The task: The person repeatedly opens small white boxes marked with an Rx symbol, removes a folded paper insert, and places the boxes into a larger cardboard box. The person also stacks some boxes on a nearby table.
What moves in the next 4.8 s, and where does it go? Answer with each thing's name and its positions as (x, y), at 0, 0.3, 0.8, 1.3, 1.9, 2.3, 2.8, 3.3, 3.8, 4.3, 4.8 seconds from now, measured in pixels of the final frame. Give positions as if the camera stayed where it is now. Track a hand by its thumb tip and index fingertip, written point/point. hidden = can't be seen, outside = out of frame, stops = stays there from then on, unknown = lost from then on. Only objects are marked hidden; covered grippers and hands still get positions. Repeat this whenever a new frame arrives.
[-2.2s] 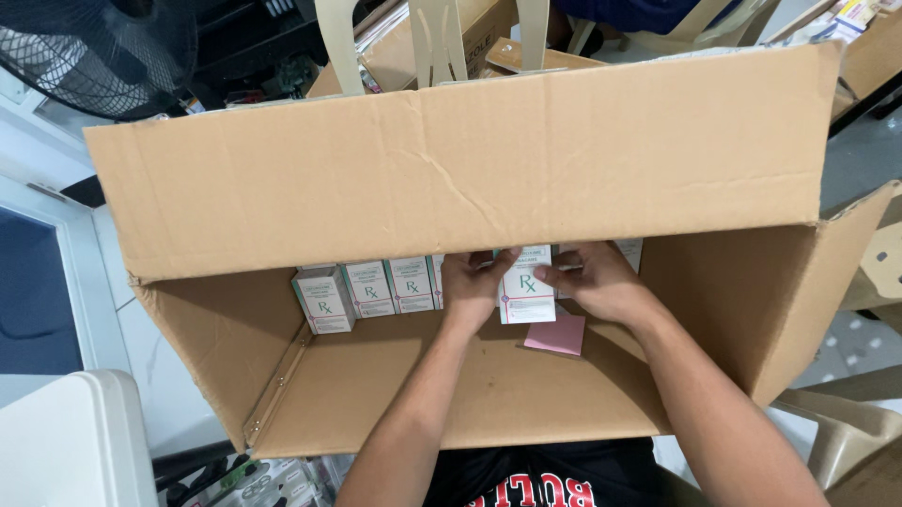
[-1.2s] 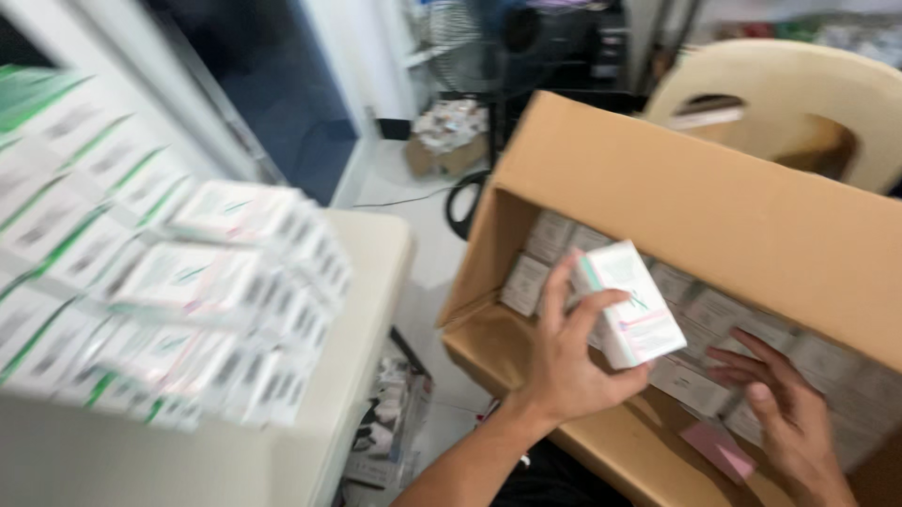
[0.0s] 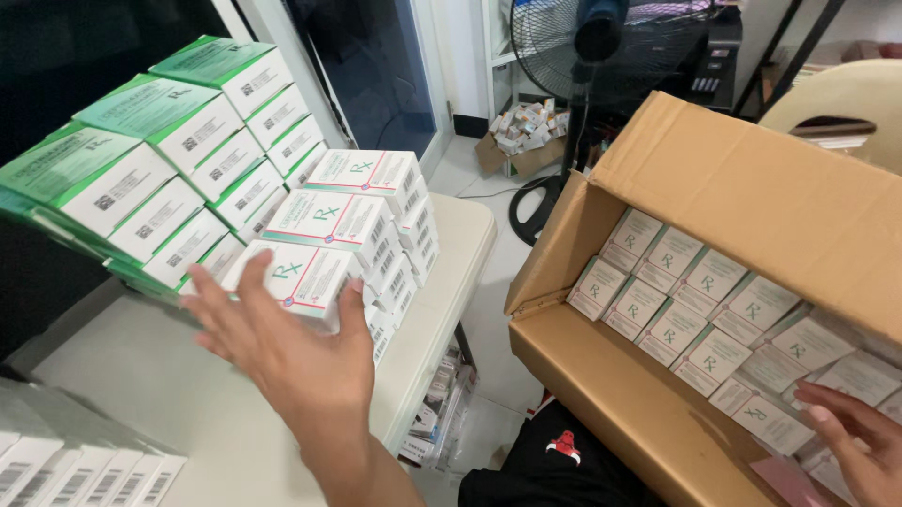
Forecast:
small white Rx box: hidden hidden (830, 384) (815, 378) (798, 376) (797, 382) (801, 368) (805, 377) (815, 376) (810, 381) (806, 381)
left hand: (354, 283)/(264, 255) (724, 332)/(720, 307) (780, 367)/(791, 349) (808, 379)/(799, 330) (759, 381)/(816, 341) (769, 391)/(813, 338) (777, 382)/(802, 329) (789, 394)/(795, 328) (812, 402)/(843, 353) (812, 404)/(807, 357) (803, 393)/(788, 343)
right hand: (808, 403)/(808, 386) (800, 410)/(802, 387) (803, 411)/(811, 389) (818, 396)/(866, 374) (824, 406)/(841, 380) (859, 411)/(867, 398) (826, 398)/(824, 378) (855, 378)/(853, 377) (851, 376)/(848, 380) (847, 379)/(849, 383) (825, 391)/(854, 372)

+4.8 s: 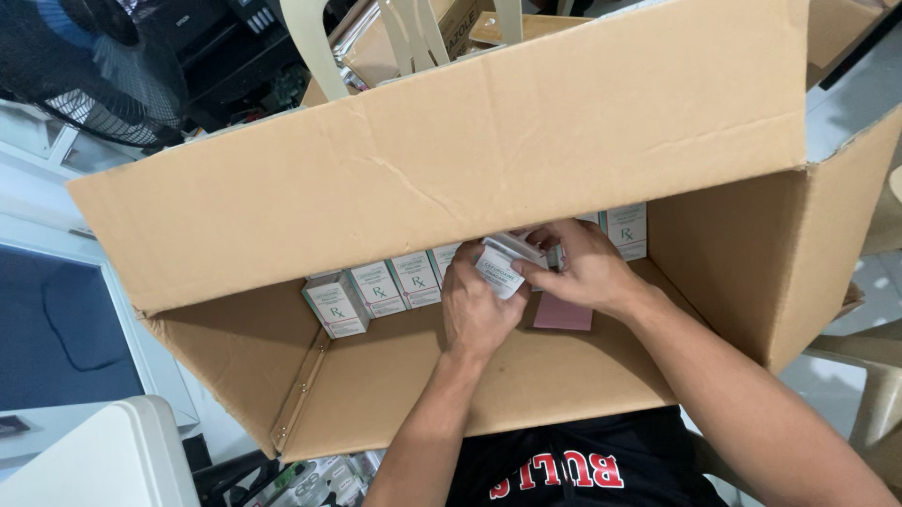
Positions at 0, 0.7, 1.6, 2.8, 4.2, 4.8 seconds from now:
small white Rx box: (507, 265) (508, 270) (516, 295) hidden outside outside
left hand: (519, 269)/(476, 243) (520, 278)/(483, 241) (510, 279)/(446, 235) unknown
right hand: (520, 266)/(525, 230) (523, 266)/(521, 252) (527, 314)/(517, 247) (492, 355)/(463, 308) (508, 359)/(491, 305) (512, 365)/(495, 312)

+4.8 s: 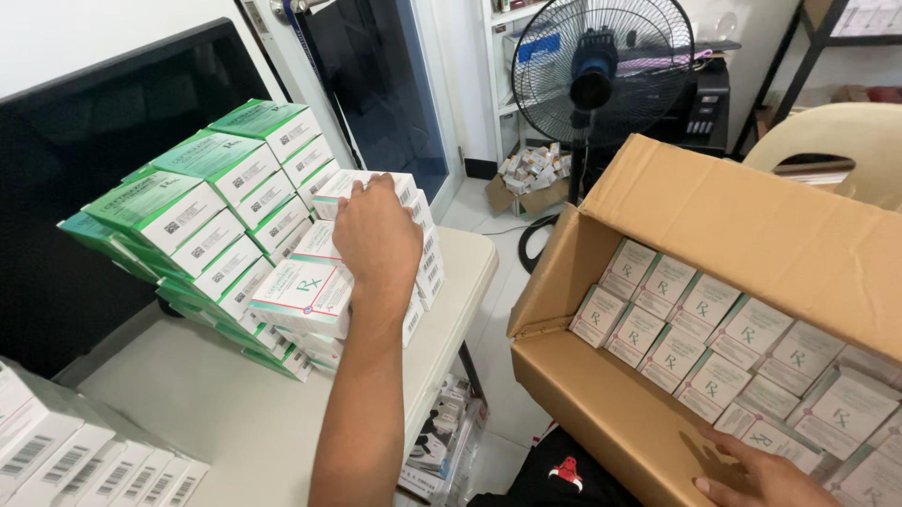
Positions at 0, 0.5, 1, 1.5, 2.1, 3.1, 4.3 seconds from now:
small white Rx box: (841, 411) (841, 411) (841, 411) (841, 411) (819, 396) (822, 383) (821, 401)
left hand: (404, 212)/(387, 182) (753, 356)/(756, 336) (737, 430)/(777, 402) (777, 439)/(776, 381) (809, 416)/(796, 348) (809, 396)/(821, 348) (806, 414)/(820, 359)
right hand: (704, 481)/(714, 434) (736, 489)/(752, 450) (824, 481)/(834, 438) (839, 414)/(867, 399) (865, 399)/(864, 392) (835, 398)/(840, 385) (881, 408)/(881, 400)

